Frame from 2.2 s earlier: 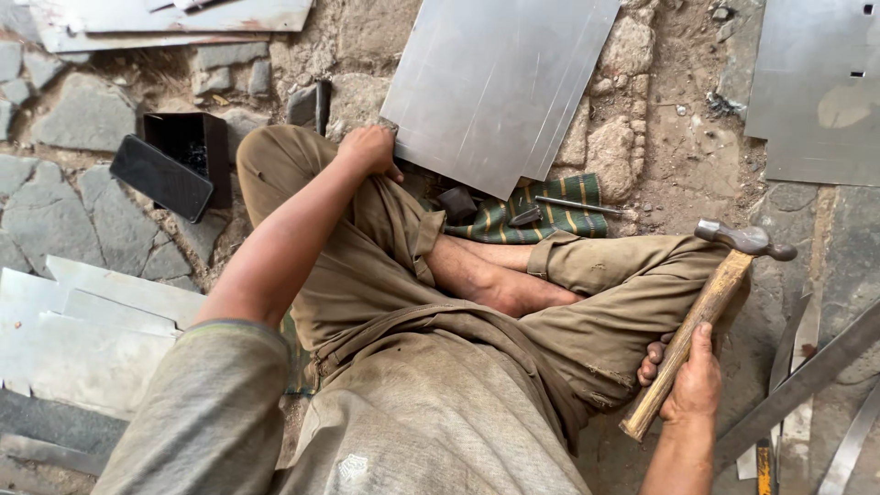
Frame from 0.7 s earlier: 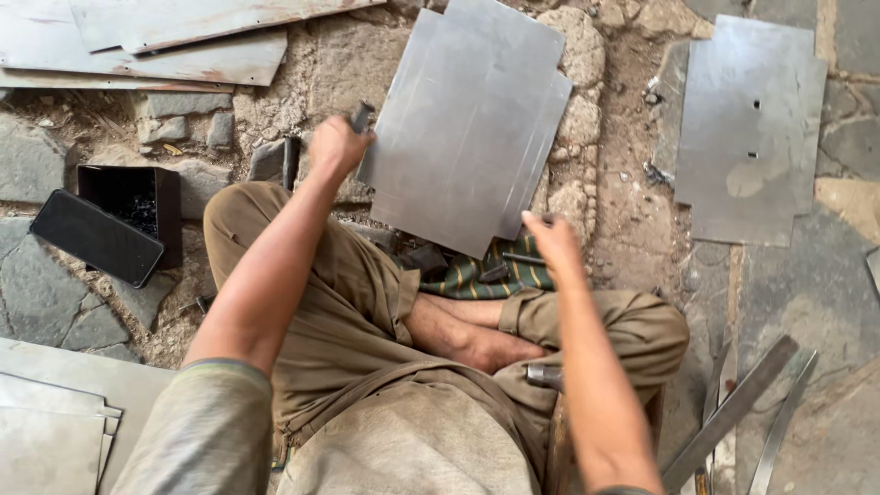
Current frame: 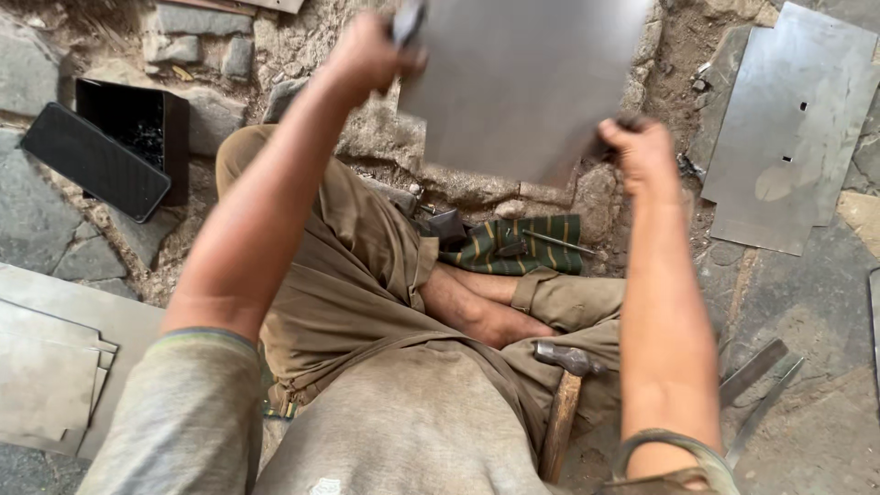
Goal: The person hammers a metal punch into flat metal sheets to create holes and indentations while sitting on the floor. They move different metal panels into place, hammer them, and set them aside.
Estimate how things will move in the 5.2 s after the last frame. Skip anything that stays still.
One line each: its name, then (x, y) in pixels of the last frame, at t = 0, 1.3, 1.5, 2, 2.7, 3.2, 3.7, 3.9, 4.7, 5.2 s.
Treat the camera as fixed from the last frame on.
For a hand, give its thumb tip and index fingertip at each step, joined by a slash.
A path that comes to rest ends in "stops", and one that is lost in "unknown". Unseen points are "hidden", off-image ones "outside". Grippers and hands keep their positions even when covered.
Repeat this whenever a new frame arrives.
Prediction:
ball-peen hammer with wooden handle: (564, 401) (564, 401) (564, 401) (564, 401) (689, 366) (610, 242) (744, 214) (645, 202) (643, 211) (682, 209)
steel chisel punch: (406, 28) (393, 117) (388, 105) (379, 92) (500, 112) (505, 111) (505, 114) (507, 115) (487, 107) (498, 111)
notched metal sheet with scribed lines: (529, 62) (511, 105) stops
left hand: (423, 65)/(410, 54) (423, 139)/(413, 127) (427, 116)/(417, 114) (395, 90)/(374, 70) (509, 124)/(507, 105) (509, 131)/(508, 111) (510, 132)/(509, 113) (511, 132)/(509, 115) (496, 119)/(494, 103) (503, 132)/(501, 116)
right hand: (607, 126)/(611, 122) (409, 230)/(404, 236) (436, 162)/(389, 180) (657, 377)/(657, 361) (615, 424)/(626, 407) (575, 303)/(589, 291) (652, 284)/(659, 272) (622, 278)/(625, 267) (609, 270)/(604, 274) (627, 280)/(618, 273)

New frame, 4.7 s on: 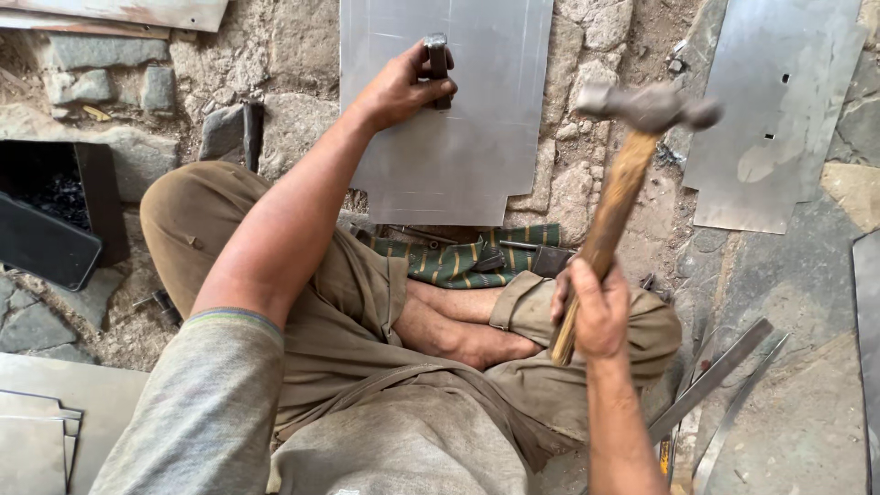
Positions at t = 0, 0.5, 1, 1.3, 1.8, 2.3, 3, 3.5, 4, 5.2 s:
ball-peen hammer with wooden handle: (615, 203) (657, 201) (523, 135) (619, 199) (575, 223) (699, 163) (578, 203) (588, 199) (490, 139) (860, 317)
steel chisel punch: (439, 69) (451, 75) (450, 87) (397, 55) (395, 73) (423, 69) (390, 78) (395, 84) (426, 89) (445, 67)
left hand: (450, 84)/(447, 63) (458, 100)/(454, 81) (455, 102)/(454, 77) (413, 72)/(394, 36) (417, 85)/(391, 57) (446, 90)/(421, 66) (411, 86)/(387, 61) (417, 94)/(401, 71) (435, 103)/(427, 78) (453, 92)/(435, 61)
right hand: (578, 264)/(574, 266) (597, 273)/(588, 264) (527, 202)/(544, 200) (577, 261)/(569, 260) (548, 275)/(542, 275) (629, 260)/(618, 255) (554, 258)/(547, 261) (556, 262)/(552, 258) (511, 199)/(525, 197) (800, 291)/(763, 262)

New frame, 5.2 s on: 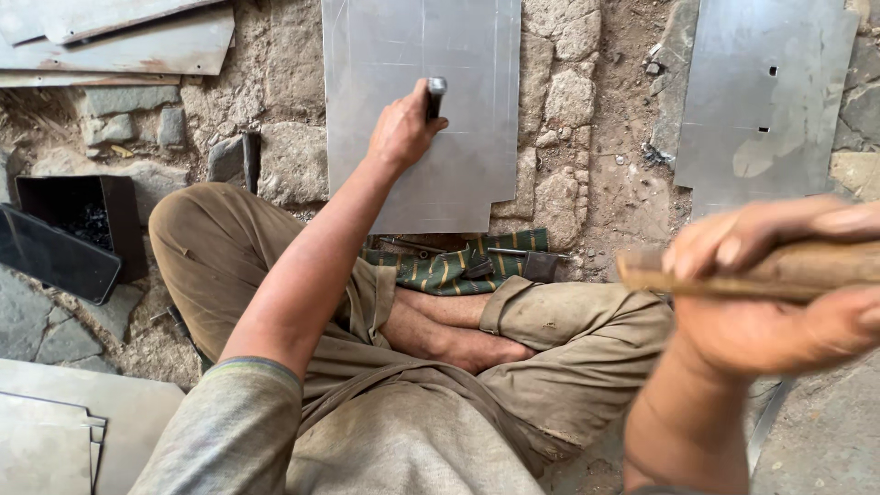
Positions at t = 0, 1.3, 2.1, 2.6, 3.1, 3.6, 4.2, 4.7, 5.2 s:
ball-peen hammer with wooden handle: (818, 268) (502, 169) (585, 223) (556, 149) (654, 201) (521, 168) (549, 380) (567, 424) (567, 424)
steel chisel punch: (435, 99) (436, 117) (404, 102) (437, 111) (425, 103) (436, 114) (399, 188) outside outside
notched metal sheet with scribed lines: (422, 102) (422, 102) (422, 102) (422, 102) (422, 102) (422, 102) (422, 102) outside (387, 135)
left hand: (445, 120)/(425, 94) (444, 126)/(434, 106) (417, 111)/(411, 92) (439, 128)/(437, 108) (432, 118)/(430, 100) (437, 125)/(437, 104) (425, 173)/(423, 184) outside outside
right hand: (764, 254)/(719, 228) (516, 214)/(529, 215) (560, 276)/(554, 274) (518, 208)/(536, 204) (598, 284)/(589, 269) (533, 224)/(538, 227) (554, 412)/(555, 408) (743, 190)/(713, 177) (683, 319)/(661, 289)

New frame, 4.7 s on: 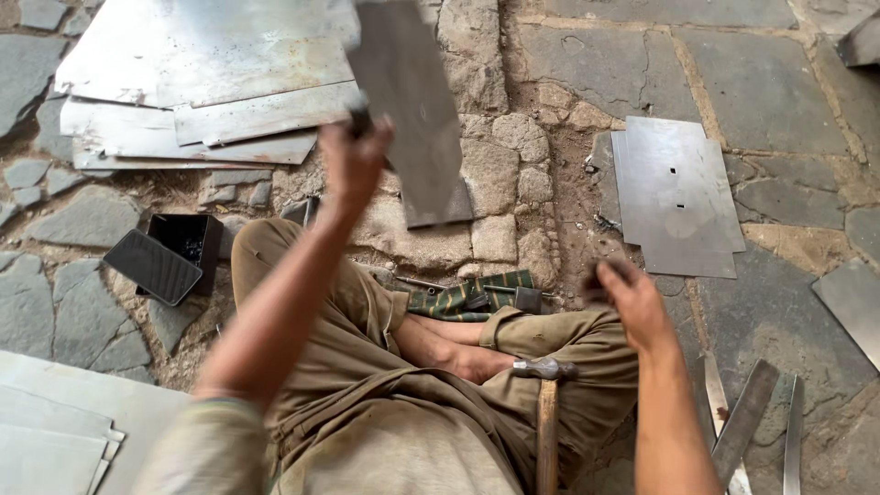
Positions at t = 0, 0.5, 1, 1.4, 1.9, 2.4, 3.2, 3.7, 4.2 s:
ball-peen hammer with wooden handle: (547, 419) (547, 419) (547, 419) (547, 419) (504, 430) (516, 433) (580, 382) (587, 396) (527, 441)
steel chisel punch: (357, 118) (308, 183) (272, 231) (301, 238) hidden hidden (356, 243) (365, 268) (369, 284)
notched metal sheet with scribed lines: (410, 96) (399, 234) (413, 206) (430, 197) (430, 197) (430, 197) (407, 205) (406, 197) (406, 197)
left hand: (381, 124)/(376, 138) (314, 124)/(317, 137) (288, 217)/(293, 226) (320, 241)/(320, 239) (436, 297)/(425, 283) (337, 188)/(336, 183) (371, 255)/(342, 249) (362, 277)/(357, 271) (358, 286)/(357, 283)
right hand: (602, 267)/(591, 268) (577, 331)/(565, 320) (459, 292)/(455, 293) (508, 328)/(512, 323) (541, 459)/(573, 447) outside/(554, 472) (567, 427)/(577, 424) (561, 436)/(565, 436) (423, 325)/(420, 318)

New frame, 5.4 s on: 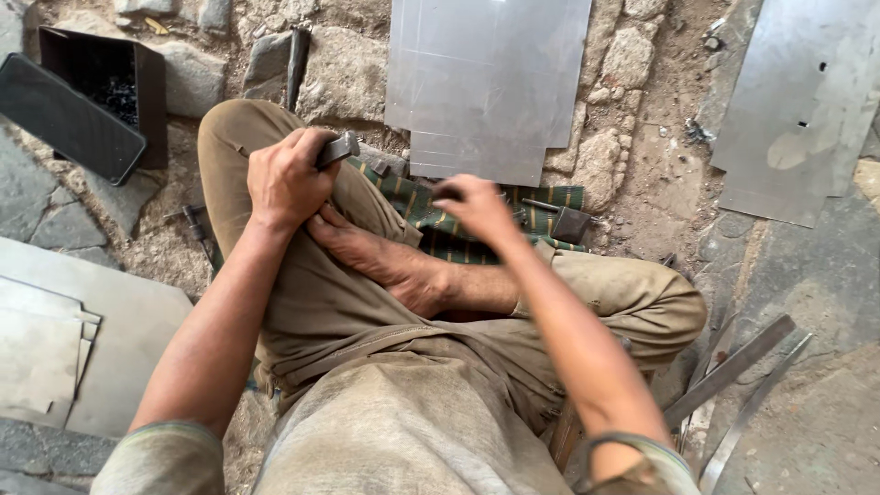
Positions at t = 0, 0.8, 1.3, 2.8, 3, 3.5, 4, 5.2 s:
ball-peen hammer with wooden handle: (567, 433) (567, 433) (567, 433) (567, 433) (567, 433) (567, 433) (567, 433) (595, 373)
steel chisel punch: (335, 150) (333, 146) (343, 152) (400, 132) (407, 148) (352, 102) hidden (486, 43)
notched metal sheet with scribed lines: (488, 48) (488, 48) (488, 48) (488, 48) (488, 48) (502, 74) (562, 9) (489, 56)
small metal scraps: hidden hidden (401, 206) (662, 169) (709, 154) (748, 126) stops
left hand: (337, 154)/(330, 138) (333, 155)/(330, 136) (339, 151)/(331, 138) (386, 154)/(373, 140) (404, 182)/(387, 150) (372, 119)/(359, 123) outside (500, 56)/(494, 38)
right hand: (438, 204)/(439, 192) (452, 191)/(454, 182) (404, 209)/(401, 197) (671, 145)/(684, 136) (663, 163)/(683, 156) (546, 158)/(582, 149) (622, 87)/(618, 95) (576, 366)/(578, 359)

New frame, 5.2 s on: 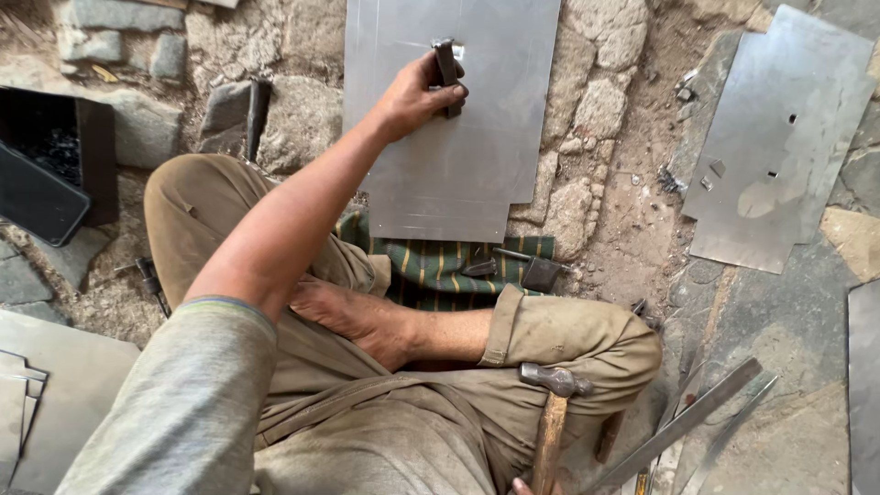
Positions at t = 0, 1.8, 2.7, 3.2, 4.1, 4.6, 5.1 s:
ball-peen hammer with wooden handle: (551, 433) (788, 284) (617, 238) (650, 172) (629, 157) (589, 224) (621, 222)
steel chisel punch: (447, 77) (461, 100) (454, 83) (461, 97) (450, 94) (434, 81) (444, 93)
left hand: (461, 92)/(456, 71) (464, 121)/(465, 101) (457, 114)/(455, 103) (457, 118)/(461, 98) (453, 118)/(451, 104) (446, 99)/(445, 84) (448, 117)/(449, 102)
right hand: (539, 407)/(542, 396) (723, 299)/(695, 264) (581, 296)/(571, 290) (549, 230)/(557, 209) (564, 226)/(577, 199) (568, 278)/(561, 286) (593, 294)/(583, 288)

